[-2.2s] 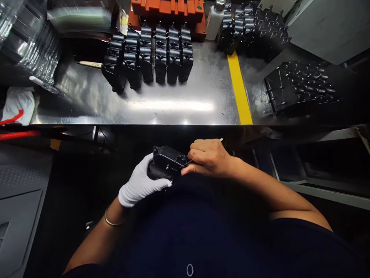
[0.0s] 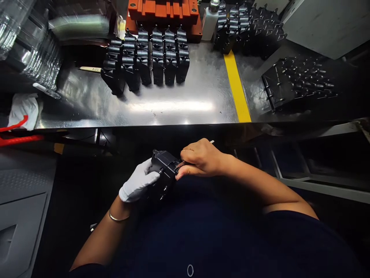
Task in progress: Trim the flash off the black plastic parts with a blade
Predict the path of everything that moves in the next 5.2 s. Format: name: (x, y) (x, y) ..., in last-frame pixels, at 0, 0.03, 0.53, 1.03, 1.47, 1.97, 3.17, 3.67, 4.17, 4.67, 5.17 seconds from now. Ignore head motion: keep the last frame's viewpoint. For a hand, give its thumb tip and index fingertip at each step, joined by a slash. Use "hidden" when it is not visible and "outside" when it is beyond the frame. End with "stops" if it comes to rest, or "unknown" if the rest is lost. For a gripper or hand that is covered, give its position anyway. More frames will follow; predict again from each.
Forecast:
black plastic housing: (163, 173) (163, 173) (166, 150) (149, 156) (152, 159) hidden (151, 162) (152, 165) (157, 145) (146, 158) (142, 160)
thin trimming blade: (194, 154) (194, 155) (188, 144) (182, 152) (177, 152) (178, 145) (186, 163) (190, 153) (194, 145) (182, 151) (180, 161)
left hand: (162, 172)/(167, 161) (162, 173)/(166, 161) (147, 152)/(129, 138) (145, 153)/(149, 150) (147, 156)/(151, 150) unknown
right hand: (175, 181)/(192, 165) (175, 181)/(193, 166) (172, 150)/(178, 151) (179, 143)/(170, 146) (173, 151)/(172, 153) (176, 143)/(177, 149) (170, 181)/(186, 171) (178, 163)/(181, 158) (177, 152)/(177, 140) (168, 151)/(172, 154) (162, 184)/(181, 170)

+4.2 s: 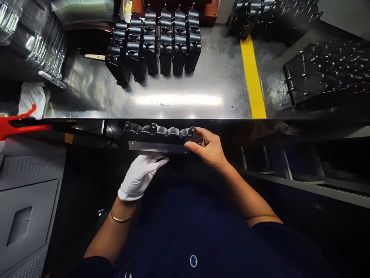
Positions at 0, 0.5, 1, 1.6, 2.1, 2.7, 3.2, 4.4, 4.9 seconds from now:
black plastic housing: (162, 140) (151, 152) (146, 154) (157, 158) (161, 161) (149, 150) (155, 154) (138, 151) hidden
thin trimming blade: (202, 141) (189, 147) (186, 157) (194, 144) (197, 149) (178, 147) (182, 149) (181, 156) (180, 158)
left hand: (157, 161)/(157, 152) (151, 153)/(149, 144) (152, 167)/(153, 153) (150, 159)/(150, 151) (154, 159)/(159, 148) (149, 157)/(147, 148) (149, 155)/(152, 141) (151, 156)/(144, 153) unknown
right hand: (183, 148)/(184, 135) (174, 146)/(177, 150) (167, 181)/(186, 167) (177, 149)/(183, 153) (183, 161)/(196, 165) (169, 146)/(170, 154) (179, 150)/(176, 155) (178, 156)/(175, 163) (175, 157)/(182, 170)

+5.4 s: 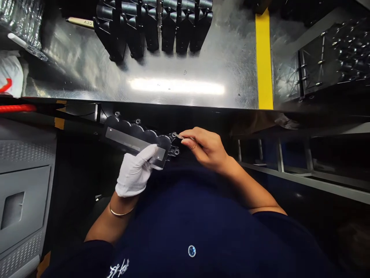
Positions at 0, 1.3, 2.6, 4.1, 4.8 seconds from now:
black plastic housing: hidden (162, 149) (170, 139) (170, 167) (169, 166)
thin trimming blade: (186, 139) (211, 141) (193, 148) (185, 160) (184, 158)
right hand: (183, 139)/(180, 138) (181, 171)/(199, 155) (176, 149)/(177, 136) (182, 159)/(188, 169) (181, 157)/(183, 165)

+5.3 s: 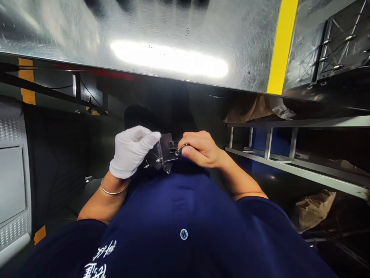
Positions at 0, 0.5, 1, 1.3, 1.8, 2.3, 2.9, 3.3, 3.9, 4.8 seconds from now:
black plastic housing: (162, 153) (164, 148) (164, 146) (165, 145) (158, 141) (159, 143) (161, 143) (162, 140) (167, 140) (165, 128)
thin trimming blade: (186, 145) (185, 145) (183, 143) (184, 141) (191, 131) (190, 130) (194, 135) (184, 138) (189, 146) (199, 120)
left hand: (159, 132)/(152, 142) (161, 126)/(148, 143) (158, 123)/(143, 142) (160, 126)/(147, 142) (154, 117)/(152, 135) (155, 115)/(157, 133) (155, 117)/(155, 136) (155, 117)/(151, 136) (159, 117)/(153, 133) (175, 137)/(177, 127)
right hand: (181, 153)/(182, 155) (170, 160)/(185, 149) (171, 151)/(185, 147) (173, 149)/(185, 145) (189, 136)/(182, 141) (182, 127)/(180, 132) (179, 132)/(179, 138) (182, 139)/(180, 145) (182, 167)/(187, 154) (189, 121)/(182, 120)

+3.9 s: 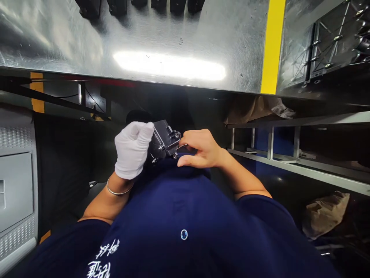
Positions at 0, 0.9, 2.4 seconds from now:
black plastic housing: (164, 141) (162, 129) (188, 17)
thin trimming blade: (185, 146) (193, 121) (251, 58)
left hand: (156, 120)/(151, 134) (171, 137)/(173, 129) (155, 108)/(162, 110)
right hand: (178, 165)/(184, 154) (183, 122)/(177, 122) (204, 73)/outside

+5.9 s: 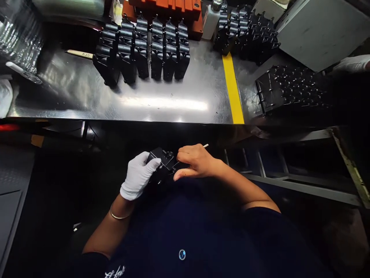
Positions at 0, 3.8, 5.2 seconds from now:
black plastic housing: (162, 166) hidden (167, 125)
thin trimming blade: (190, 156) (187, 101) (184, 116)
right hand: (174, 181)/(186, 166) (183, 101)/(181, 106) (173, 117)/(176, 111)

